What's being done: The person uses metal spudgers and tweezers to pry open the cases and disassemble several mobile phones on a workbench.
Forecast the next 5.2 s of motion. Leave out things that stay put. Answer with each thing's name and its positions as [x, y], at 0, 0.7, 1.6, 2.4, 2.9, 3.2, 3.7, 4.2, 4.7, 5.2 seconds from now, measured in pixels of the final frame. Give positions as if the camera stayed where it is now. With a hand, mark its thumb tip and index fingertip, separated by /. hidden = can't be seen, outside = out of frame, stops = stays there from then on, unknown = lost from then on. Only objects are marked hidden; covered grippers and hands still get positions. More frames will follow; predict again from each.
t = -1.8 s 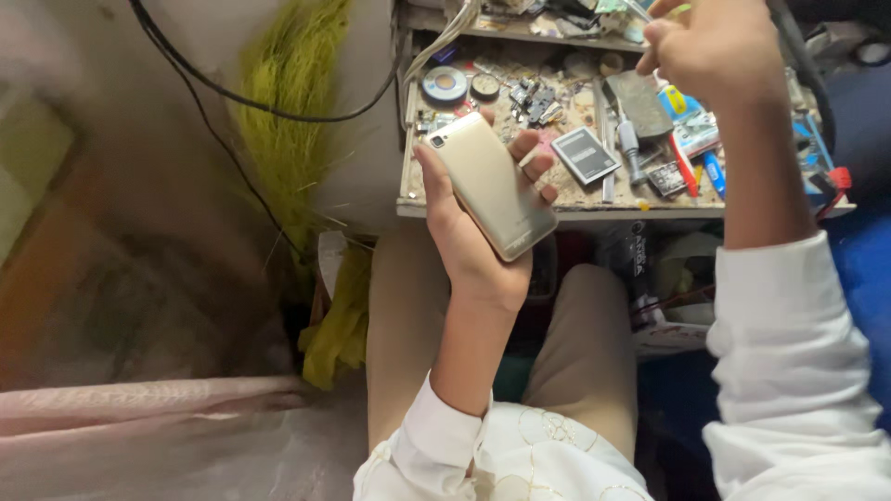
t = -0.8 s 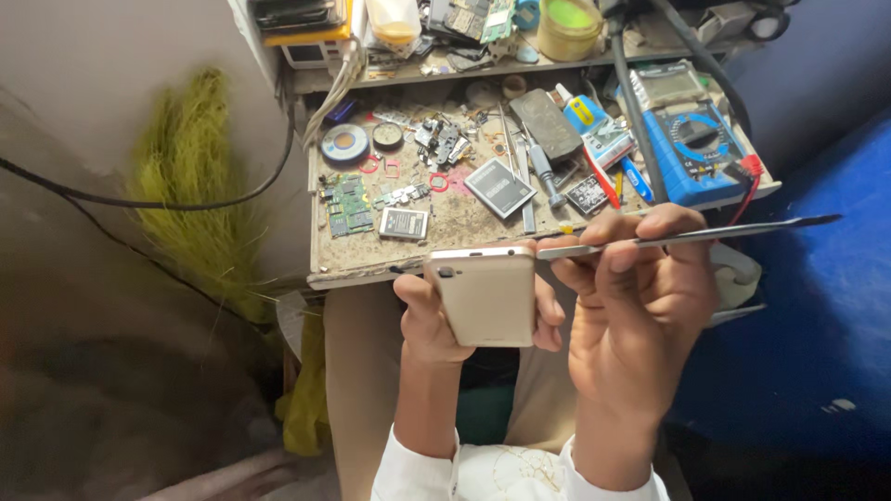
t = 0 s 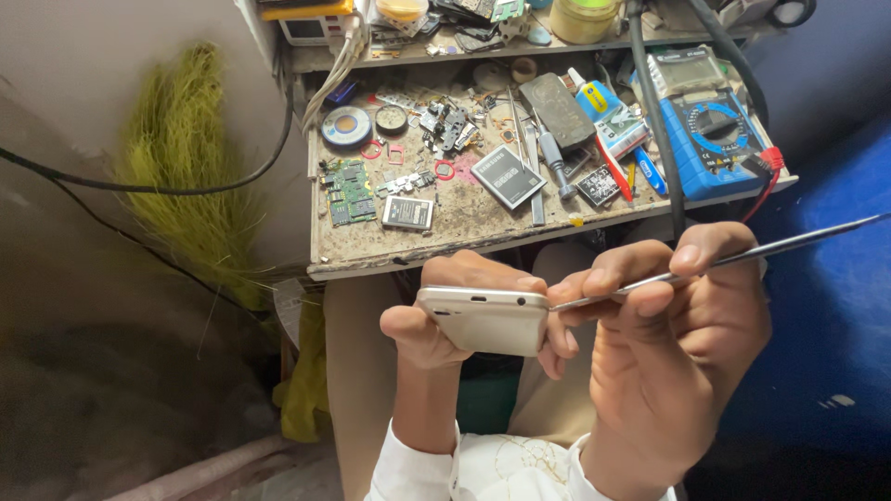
smartphone with black inner body: [484, 317] [533, 275] [560, 276] hidden hidden [534, 273] [596, 302] [575, 298] [573, 294] [592, 314]
gold phone back cover: [487, 323] [528, 275] [554, 276] hidden hidden hidden hidden hidden hidden hidden
long metal spudger: [717, 263] [708, 265] [719, 249] hidden hidden [747, 283] [847, 300] [817, 291] [801, 359] [811, 250]
left hand: [373, 317]/[533, 290] [509, 276]/[528, 167] [578, 308]/[583, 181] [409, 299]/[415, 196] [468, 301]/[479, 231] [538, 270]/[572, 228] [615, 328]/[631, 291] [601, 321]/[611, 286] [613, 322]/[611, 289] [623, 331]/[630, 294]
right hand: [660, 291]/[672, 284] [652, 283]/[666, 275] [645, 267]/[666, 271] [394, 187]/[416, 185] unknown

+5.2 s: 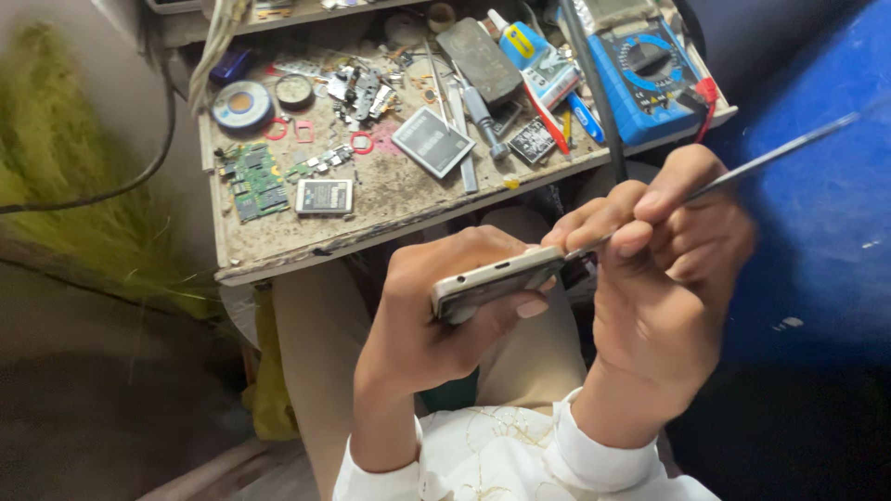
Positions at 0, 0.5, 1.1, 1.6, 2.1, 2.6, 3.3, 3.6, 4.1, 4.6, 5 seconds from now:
smartphone with black inner body: [498, 285] [522, 314] [481, 253] [468, 288] [464, 288] [484, 278] [496, 268] [495, 263] [492, 251] [501, 251] [484, 245]
gold phone back cover: hidden hidden hidden [467, 291] [464, 290] [483, 281] [497, 273] [495, 265] [489, 252] [501, 254] [484, 246]
long metal spudger: [717, 184] [759, 282] [697, 314] [640, 311] [628, 301] [644, 235] [653, 186] [660, 179] [685, 181] [638, 165] [691, 178]
left hand: [534, 300]/[536, 258] [575, 336]/[569, 280] [418, 338]/[520, 200] [393, 268]/[479, 230] [396, 263]/[475, 259] [425, 239]/[485, 252] [468, 244]/[473, 240] [469, 243]/[471, 240] [506, 231]/[463, 208] [576, 294]/[461, 165] [579, 292]/[443, 163]
right hand: [611, 237]/[642, 233] [705, 307]/[687, 301] [633, 311]/[653, 251] [567, 305]/[582, 283] [539, 278]/[567, 274] [560, 249]/[570, 246] [575, 240]/[557, 247] [560, 241]/[550, 249] [554, 209]/[559, 220] [599, 217]/[572, 236] [566, 211]/[562, 216]

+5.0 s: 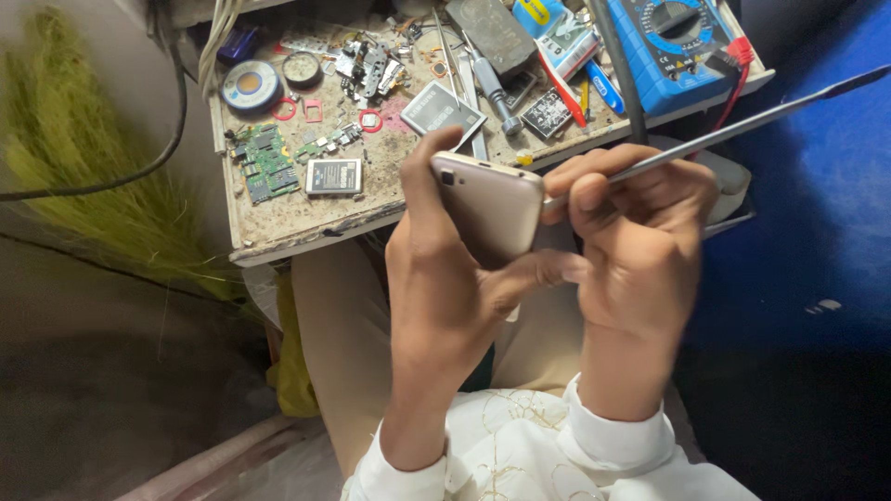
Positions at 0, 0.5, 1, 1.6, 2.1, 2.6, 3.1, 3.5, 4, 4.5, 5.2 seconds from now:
smartphone with black inner body: [493, 216] [484, 201] [487, 217] [472, 220] [444, 213] [432, 209] [428, 208] [436, 211] [421, 207] [415, 193] [420, 201]
gold phone back cover: [493, 217] [484, 202] [484, 217] [472, 220] [444, 213] [432, 209] [428, 208] [433, 211] [418, 207] [413, 193] [418, 202]
long metal spudger: [717, 138] [721, 155] [724, 149] [672, 134] [610, 121] [577, 119] [612, 129] [582, 124] [582, 133] [554, 122] [601, 107]
left hand: [593, 264]/[449, 131] [541, 225]/[428, 112] [549, 225]/[452, 123] [460, 178]/[424, 116] [437, 169]/[388, 113] [426, 165]/[375, 114] [414, 163]/[371, 119] [412, 166]/[373, 123] [458, 177]/[385, 128] [455, 166]/[377, 132] [472, 171]/[381, 120]
right hand: [579, 179]/[575, 185] [567, 172]/[566, 175] [578, 161]/[560, 169] [535, 169]/[524, 177] [514, 182]/[505, 201] [497, 178]/[491, 201] [488, 190]/[478, 203] [484, 184]/[479, 212] [484, 181]/[472, 193] [479, 175]/[493, 142] [494, 173]/[510, 153]

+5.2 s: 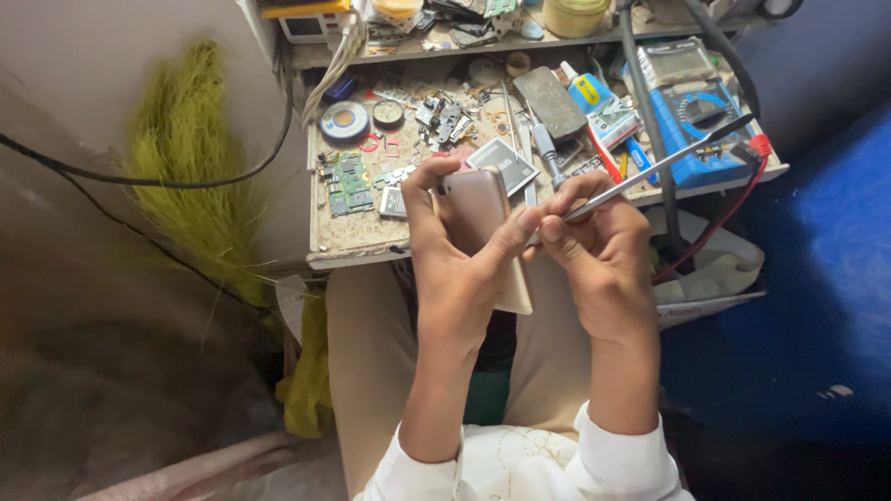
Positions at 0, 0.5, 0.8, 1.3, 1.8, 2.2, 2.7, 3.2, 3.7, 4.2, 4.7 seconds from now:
smartphone with black inner body: [483, 234] [484, 236] [484, 237] [483, 238] [485, 236] [498, 245] [498, 242] [498, 232] stops
gold phone back cover: [482, 234] [482, 236] [482, 237] [481, 238] [483, 236] [497, 245] [497, 241] [495, 232] stops
long metal spudger: [643, 175] [645, 175] [647, 179] [648, 178] [648, 177] [639, 183] [618, 201] [678, 221] [718, 294] [699, 345] [716, 272]
left hand: [532, 214]/[460, 164] [532, 216]/[457, 167] [534, 215]/[457, 167] [537, 217]/[458, 166] [537, 217]/[458, 167] [546, 228]/[474, 174] [550, 221]/[478, 176] [537, 215]/[473, 167] [521, 219]/[469, 165] [512, 242]/[473, 163] [502, 224]/[455, 159]
right hand: [545, 218]/[560, 205] [545, 220]/[560, 208] [543, 222]/[562, 211] [541, 224]/[562, 213] [541, 226]/[562, 214] [542, 239]/[571, 232] [543, 239]/[565, 236] [543, 234]/[577, 236] [545, 242]/[570, 257] [533, 250]/[562, 268] [563, 246]/[602, 257]

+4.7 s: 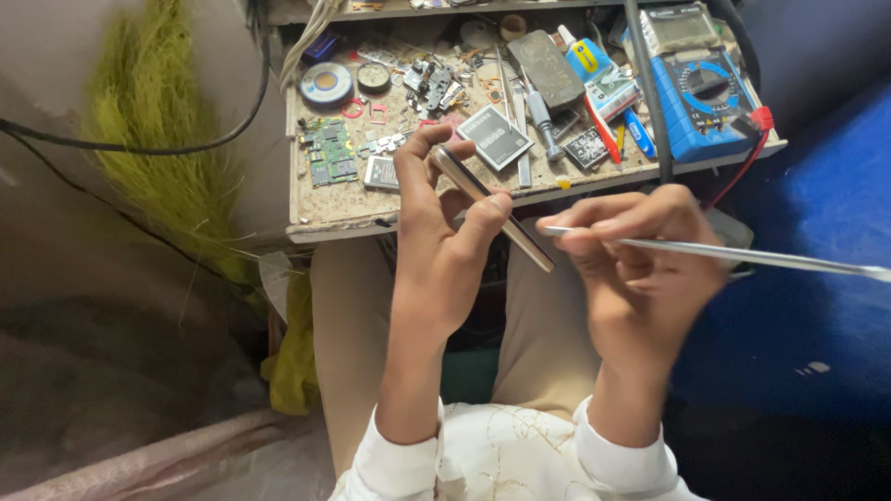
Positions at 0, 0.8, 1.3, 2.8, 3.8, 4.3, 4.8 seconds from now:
smartphone with black inner body: [491, 207] [509, 225] [500, 210] [450, 197] [471, 201] [454, 188] [444, 186]
gold phone back cover: [489, 210] [505, 227] [494, 213] [448, 201] [466, 205] [450, 192] [440, 190]
long metal spudger: [724, 252] [664, 181] [709, 217] [698, 208] [674, 194] [664, 291] [688, 270]
left hand: [496, 200]/[446, 128] [531, 222]/[477, 135] [522, 212]/[463, 123] [457, 195]/[389, 124] [498, 193]/[422, 117] [452, 177]/[388, 121] [434, 173]/[380, 124]
right hand: [562, 223]/[603, 236] [550, 240]/[585, 225] [544, 227]/[572, 233] [538, 234]/[572, 231] [529, 250]/[560, 243] [519, 220]/[523, 232] [541, 227]/[577, 240]

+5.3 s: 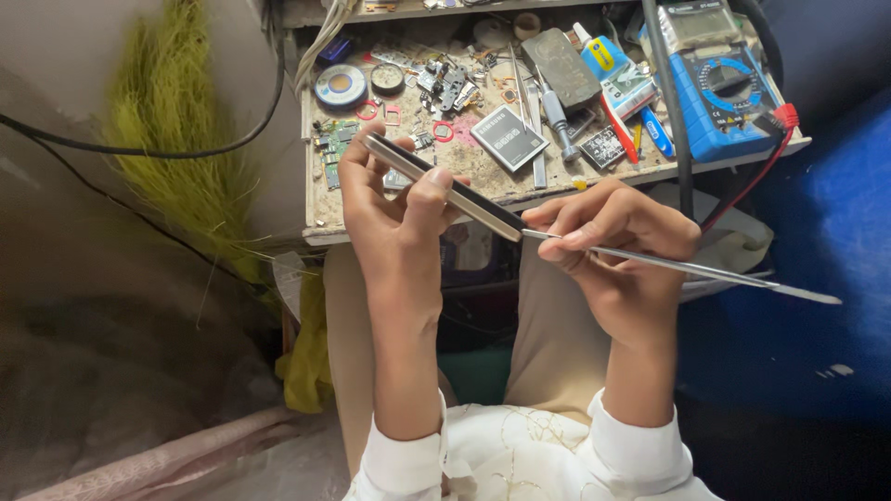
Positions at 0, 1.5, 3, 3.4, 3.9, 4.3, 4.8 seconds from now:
smartphone with black inner body: [447, 186] [473, 181] [477, 172] [524, 144] [564, 139] [572, 157] [508, 157]
gold phone back cover: [444, 191] [467, 185] [466, 180] [476, 193] [365, 159] [384, 165] [382, 154]
long metal spudger: [682, 266] [673, 311] [613, 285] [638, 274] [700, 262] [699, 271] [690, 274]
left hand: [441, 175]/[383, 126] [518, 197]/[398, 103] [509, 181]/[400, 119] [503, 196]/[425, 107] [362, 160]/[313, 99] [400, 145]/[359, 130] [533, 184]/[512, 136]
right hand: [540, 245]/[576, 246] [533, 236]/[548, 241] [536, 211]/[542, 165] [606, 157]/[592, 164] [659, 142]/[628, 149] [658, 160]/[628, 181] [615, 165]/[599, 182]

